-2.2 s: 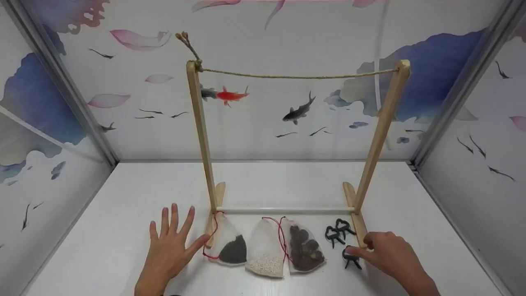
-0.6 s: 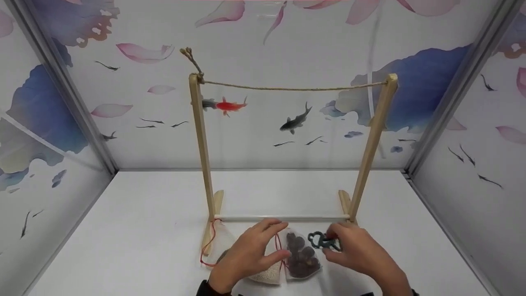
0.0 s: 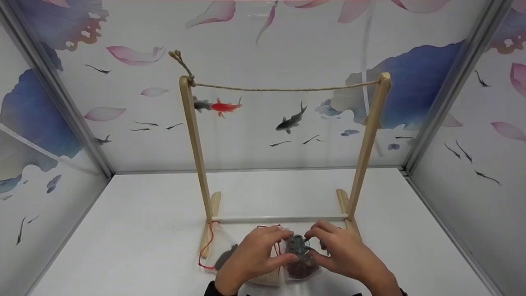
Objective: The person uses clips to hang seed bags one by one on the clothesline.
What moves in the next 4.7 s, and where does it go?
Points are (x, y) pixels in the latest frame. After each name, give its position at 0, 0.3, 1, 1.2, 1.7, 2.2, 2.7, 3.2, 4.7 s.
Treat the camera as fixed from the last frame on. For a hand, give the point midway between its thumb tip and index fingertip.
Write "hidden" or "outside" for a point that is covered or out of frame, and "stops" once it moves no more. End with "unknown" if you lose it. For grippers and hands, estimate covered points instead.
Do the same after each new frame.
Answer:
dark green clip: (299, 245) (296, 245) (290, 242) (290, 239) (291, 239) (293, 238) (302, 230) (318, 223) (323, 221)
left hand: (299, 246) (297, 248) (295, 242) (292, 240) (296, 239) (296, 239) (291, 232) (285, 230) (294, 236)
right hand: (310, 245) (306, 247) (303, 238) (303, 236) (304, 236) (303, 236) (312, 233) (328, 224) (330, 224)

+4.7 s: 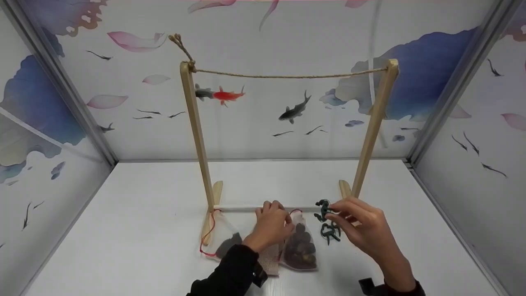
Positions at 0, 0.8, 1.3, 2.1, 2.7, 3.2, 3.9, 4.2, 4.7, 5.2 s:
mesh bag of large brown seeds: (299, 243) (309, 184) (318, 124) (324, 114) (324, 121) (331, 129) stops
dark green clip: (325, 210) (350, 169) (365, 85) (348, 81) (347, 82) (341, 93) stops
left hand: (295, 226) (315, 168) (324, 105) (332, 88) (332, 95) (330, 110) (319, 130) (310, 145) (311, 189) (311, 217)
right hand: (331, 214) (360, 174) (378, 86) (360, 73) (354, 78) (349, 103) (348, 139) (351, 163) (347, 207) (344, 225)

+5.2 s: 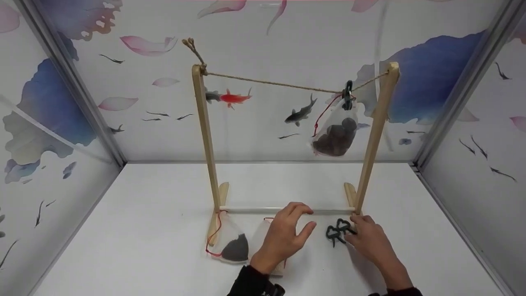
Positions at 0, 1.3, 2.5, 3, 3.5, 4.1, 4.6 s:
dark green clip: (344, 227) (342, 232) (320, 231) (314, 251) (312, 249) (309, 242) (308, 238)
left hand: (317, 218) (321, 239) (313, 232) (319, 251) (320, 254) (316, 247) (318, 242)
right hand: (350, 227) (349, 238) (333, 236) (326, 249) (325, 249) (319, 239) (319, 240)

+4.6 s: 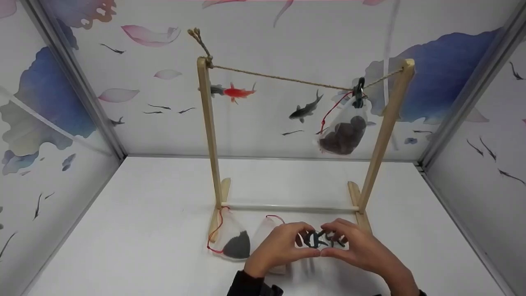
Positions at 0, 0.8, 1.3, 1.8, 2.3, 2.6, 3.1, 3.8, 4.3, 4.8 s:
mesh bag of white seeds: (264, 230) (264, 230) (264, 230) (264, 230) (275, 249) (275, 249) (275, 249) (274, 248) (276, 245) (277, 243)
dark green clip: (314, 239) (319, 237) (326, 231) (327, 233) (328, 233) (327, 233) (326, 233) (325, 233) stops
left hand: (322, 241) (320, 240) (287, 217) (267, 223) (268, 226) (268, 228) (268, 231) (271, 230) (274, 227) (278, 224)

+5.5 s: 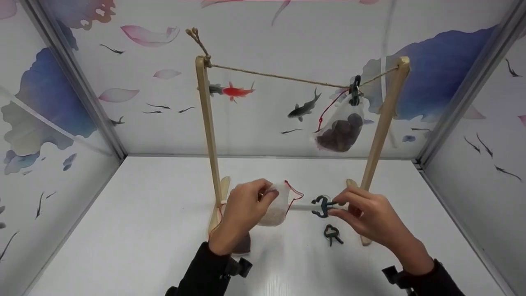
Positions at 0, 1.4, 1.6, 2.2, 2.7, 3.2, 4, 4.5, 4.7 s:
mesh bag of white seeds: (276, 206) (294, 117) (294, 117) (300, 115) (306, 116) (305, 118) (308, 125) stops
dark green clip: (324, 206) (335, 82) (330, 86) (321, 93) (315, 95) stops
left hand: (281, 193) (290, 103) (290, 101) (297, 99) (303, 99) (302, 103) (305, 125) (298, 134) (291, 144)
right hand: (335, 211) (348, 87) (345, 86) (334, 90) (328, 92) (325, 89) (324, 99) (339, 106) (352, 131)

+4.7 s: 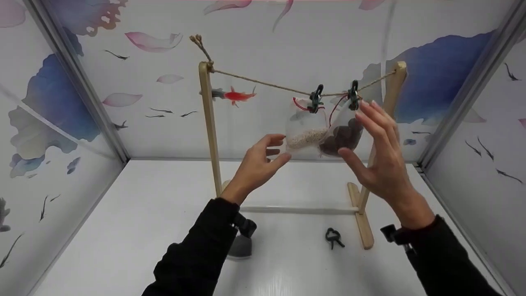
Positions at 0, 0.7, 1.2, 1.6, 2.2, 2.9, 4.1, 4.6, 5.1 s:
dark green clip: (334, 238) (334, 238) (334, 238) (335, 236) (339, 246) (330, 248) (315, 249) (315, 249) (318, 242)
left hand: (292, 148) (294, 196) (315, 221) (319, 236) (318, 244) (318, 249) (312, 255) (312, 253) (312, 246)
right hand: (352, 135) (335, 210) (337, 237) (341, 240) (339, 245) (334, 251) (320, 255) (319, 256) (318, 247)

